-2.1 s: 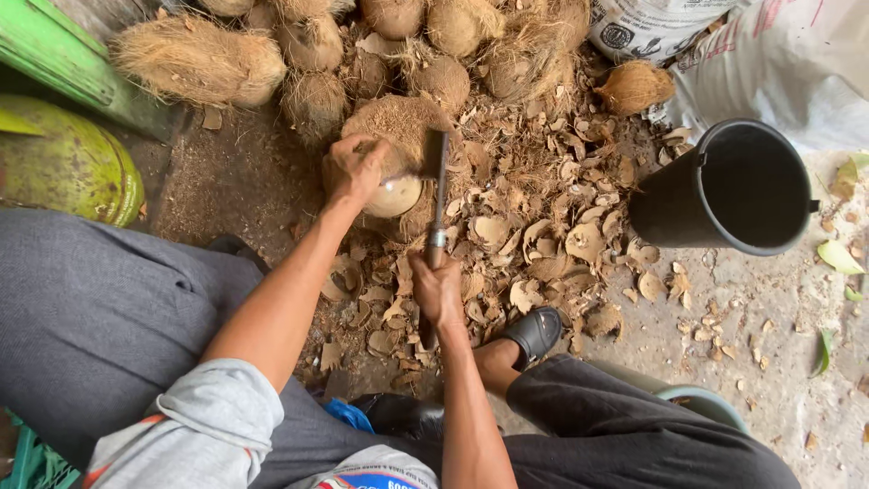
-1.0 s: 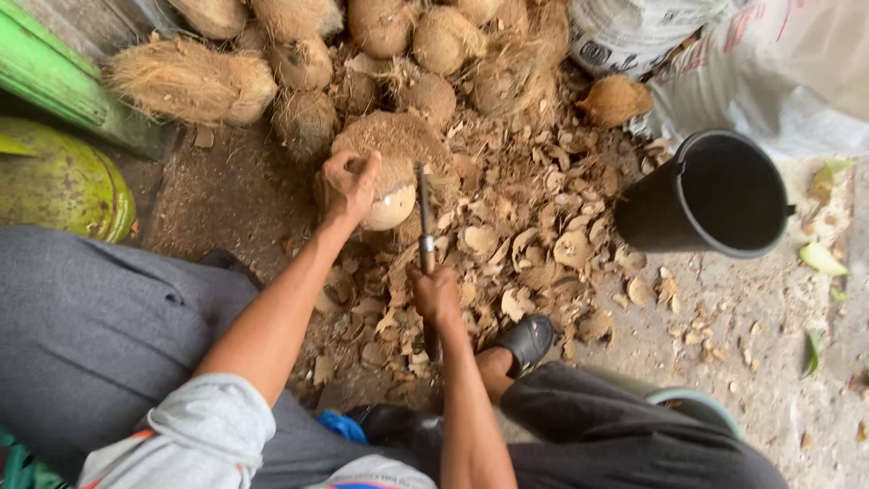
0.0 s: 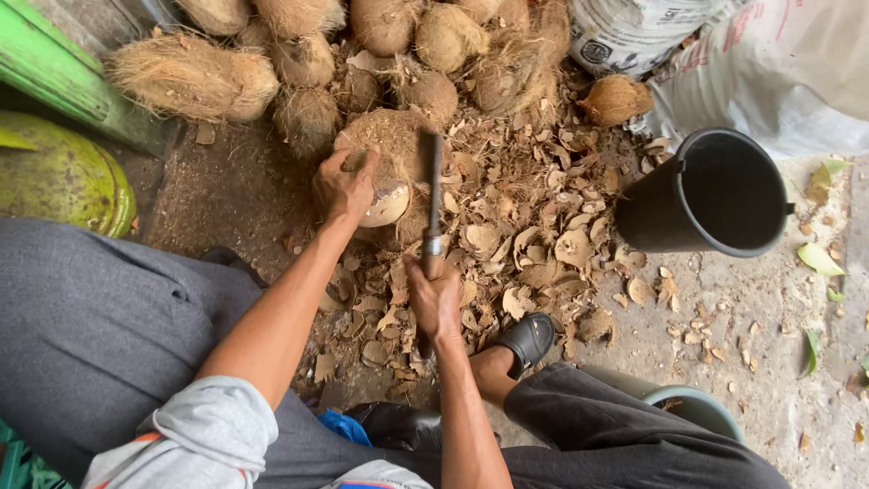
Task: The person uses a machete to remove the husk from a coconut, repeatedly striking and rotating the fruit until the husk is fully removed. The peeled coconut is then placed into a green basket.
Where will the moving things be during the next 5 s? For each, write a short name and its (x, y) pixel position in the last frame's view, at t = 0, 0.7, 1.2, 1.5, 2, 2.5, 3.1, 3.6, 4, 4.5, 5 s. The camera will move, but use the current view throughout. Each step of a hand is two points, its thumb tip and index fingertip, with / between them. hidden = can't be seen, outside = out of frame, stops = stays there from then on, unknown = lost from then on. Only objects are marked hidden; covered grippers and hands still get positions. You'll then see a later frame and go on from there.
machete with wooden handle: (433, 228) (429, 230) (459, 216) (422, 234) (466, 214) (413, 235) (426, 227) (430, 223) (427, 229) (437, 226) (445, 221)
left hand: (379, 142)/(355, 147) (374, 149)/(366, 167) (344, 145)/(351, 159) (357, 139)/(355, 156) (356, 146)/(351, 164) (359, 142)/(354, 161) (370, 133)/(356, 146) (379, 137)/(369, 145) (380, 138)/(368, 151) (376, 141)/(370, 154) (374, 142)/(363, 149)
right hand: (413, 255)/(419, 277) (410, 260)/(407, 272) (426, 243)/(433, 272) (401, 257)/(414, 283) (409, 247)/(408, 265) (399, 252)/(397, 269) (398, 259)/(404, 276) (413, 248)/(418, 268) (410, 248)/(413, 270) (411, 252)/(418, 279) (409, 253)/(421, 279)

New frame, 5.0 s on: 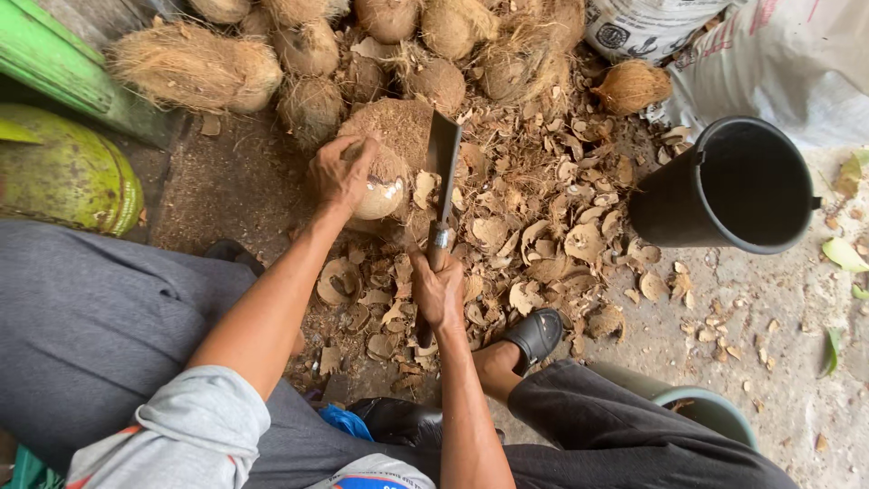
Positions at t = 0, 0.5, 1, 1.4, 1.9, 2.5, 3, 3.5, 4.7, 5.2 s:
machete with wooden handle: (443, 221) (427, 230) (431, 240) (436, 237) (416, 235) (433, 227) (440, 224) (457, 216) (410, 234) (421, 235)
left hand: (371, 143)/(361, 150) (372, 142)/(370, 155) (371, 142)/(369, 154) (377, 147)/(367, 158) (389, 165)/(360, 149) (377, 145)/(368, 150) (384, 146)/(372, 147) (387, 155)/(373, 152) (359, 148)/(332, 159) (366, 163)/(348, 155)
right hand: (407, 254)/(419, 280) (406, 255)/(406, 273) (409, 253)/(415, 273) (410, 253)/(413, 274) (397, 267)/(399, 281) (417, 253)/(421, 267) (415, 247)/(421, 271) (416, 247)/(422, 274) (390, 263)/(393, 280) (407, 256)/(411, 273)

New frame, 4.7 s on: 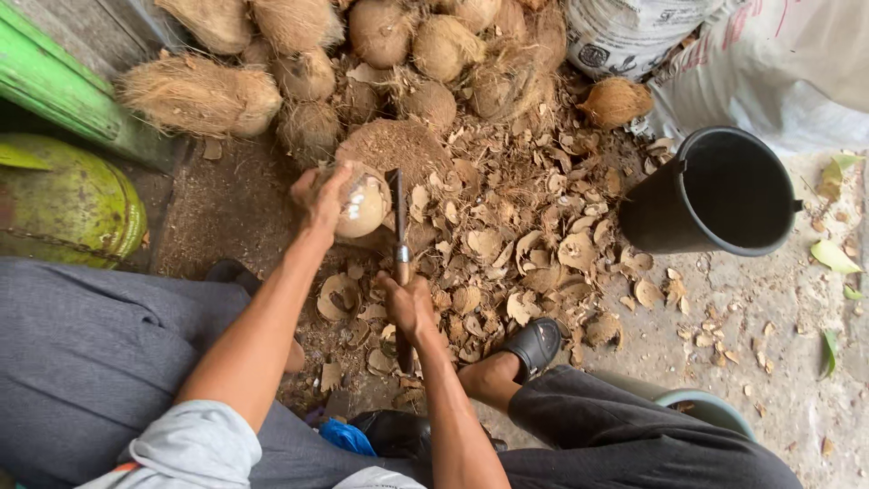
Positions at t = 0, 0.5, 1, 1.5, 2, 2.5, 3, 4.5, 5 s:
machete with wooden handle: (402, 249) (412, 249) (412, 250) (412, 252) (428, 239) (427, 244) (459, 228) (422, 241) (438, 246)
partly shelled coconut: (354, 201) (359, 210) (363, 207) (354, 214) (358, 211) (367, 204) (375, 204) (357, 210) (369, 213)
left hand: (349, 169)/(323, 180) (356, 183)/(338, 176) (355, 184)/(340, 178) (352, 185)/(336, 183) (353, 182)/(345, 180) (366, 164)/(361, 175) (377, 163)/(370, 167) (348, 166)/(334, 182) (368, 174)/(349, 180)
right hand: (384, 279)/(387, 295) (399, 271)/(404, 286) (403, 276)/(404, 289) (401, 278)/(403, 284) (407, 267)/(413, 282) (412, 274)/(416, 289) (420, 257)/(421, 278) (402, 270)/(410, 291) (409, 270)/(412, 288)

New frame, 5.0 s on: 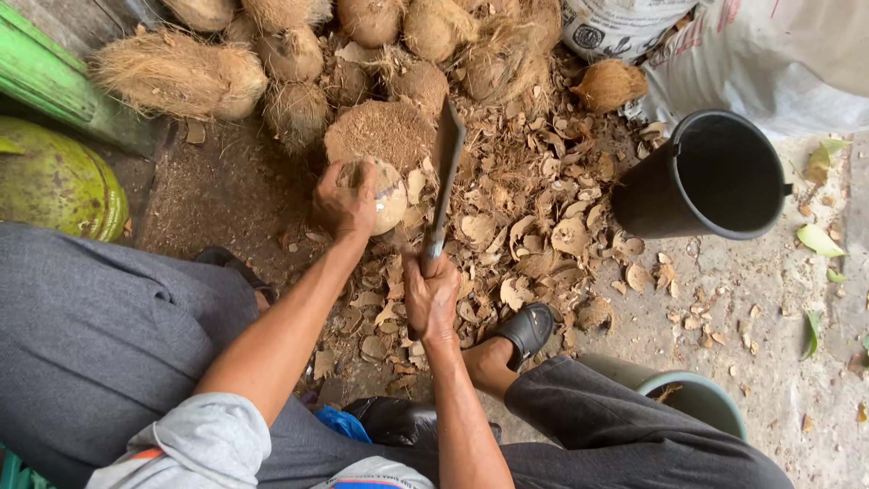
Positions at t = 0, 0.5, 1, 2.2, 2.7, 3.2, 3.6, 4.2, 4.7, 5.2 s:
machete with wooden handle: (439, 231) (430, 223) (431, 216) (402, 230) (433, 208) (416, 228) (456, 204) (409, 236) (458, 213) (447, 216)
partly shelled coconut: (368, 197) (348, 192) (354, 188) (354, 194) (354, 193) (354, 194) (370, 184) (362, 188) (358, 194) (357, 196)
left hand: (366, 155)/(347, 162) (323, 148)/(327, 169) (343, 147)/(341, 162) (346, 158)/(342, 165) (345, 153)/(343, 173) (354, 151)/(338, 169) (365, 150)/(361, 164) (353, 149)/(352, 166) (347, 153)/(340, 159) (337, 153)/(342, 174)
right hand: (408, 256)/(412, 274) (407, 258)/(413, 276) (399, 254)/(406, 274) (388, 262)/(387, 269) (400, 246)/(403, 261) (393, 257)/(401, 267) (415, 241)/(420, 265) (394, 265)/(392, 276) (407, 244)/(405, 262) (411, 248)/(410, 261)

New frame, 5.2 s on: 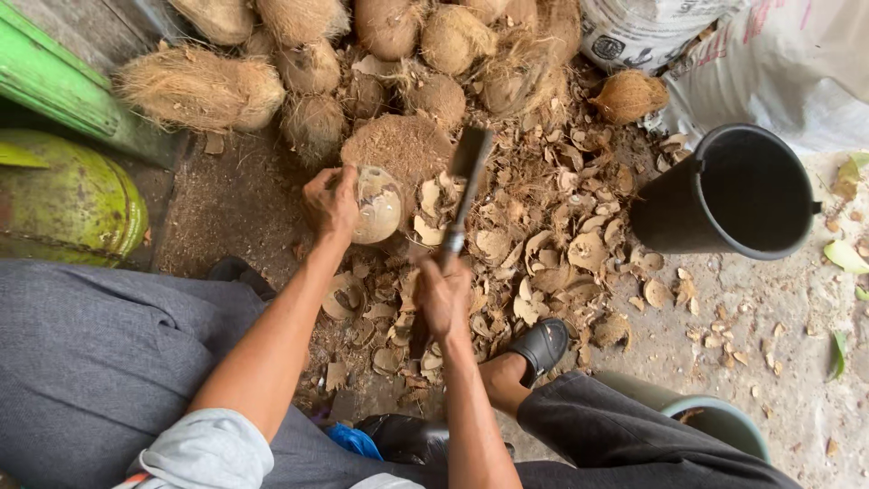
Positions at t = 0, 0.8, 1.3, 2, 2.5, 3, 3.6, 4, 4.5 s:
machete with wooden handle: (458, 227) (412, 247) (501, 241) (430, 227) (437, 226) (469, 215) (457, 222) (406, 236) (441, 227)
partly shelled coconut: (367, 205) (360, 192) (352, 197) (372, 188) (371, 193) (371, 186) (361, 197) (360, 215) (365, 190)
left hand: (348, 162)/(352, 183) (344, 148)/(324, 174) (372, 193)/(345, 168) (372, 149)/(365, 160) (373, 146)/(362, 148) (368, 150)/(358, 147) (355, 141)/(344, 173) (358, 179)/(351, 183) (360, 162)/(350, 166)
right hand: (421, 259)/(420, 272) (384, 273)/(389, 286) (465, 256)/(464, 265) (416, 248)/(420, 271) (415, 244)/(411, 259) (421, 242)/(421, 265) (425, 245)/(424, 261) (388, 270)/(393, 285) (415, 268)/(419, 292)

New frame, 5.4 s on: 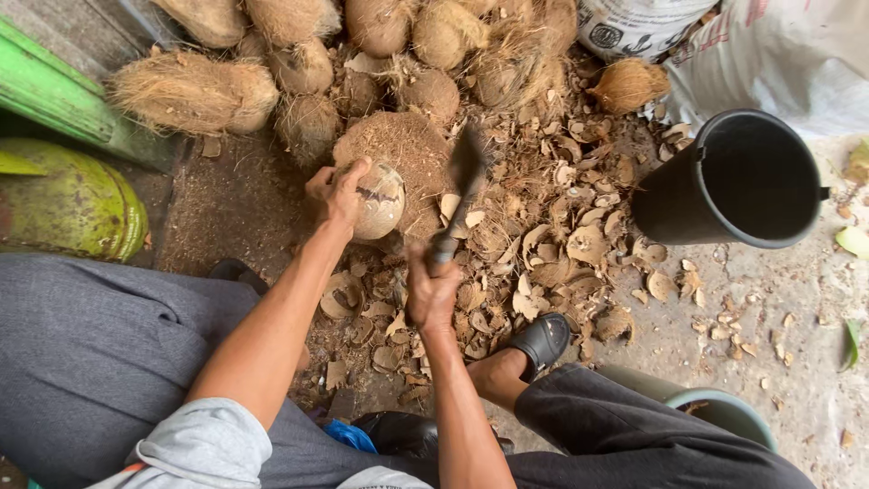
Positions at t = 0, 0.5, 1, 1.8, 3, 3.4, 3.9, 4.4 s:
machete with wooden handle: (449, 232) (411, 233) (411, 231) (453, 209) (416, 233) (448, 219) (435, 229) (441, 231)
left hand: (364, 158)/(352, 177) (370, 169)/(331, 158) (360, 164)/(340, 154) (361, 169)/(344, 162) (378, 166)/(348, 167) stops
right hand: (407, 253)/(407, 269) (389, 265)/(394, 281) (399, 256)/(402, 272) (414, 241)/(420, 266) (409, 255)/(410, 273) (419, 249)/(423, 269) (405, 264)/(413, 276) (412, 251)/(417, 266)

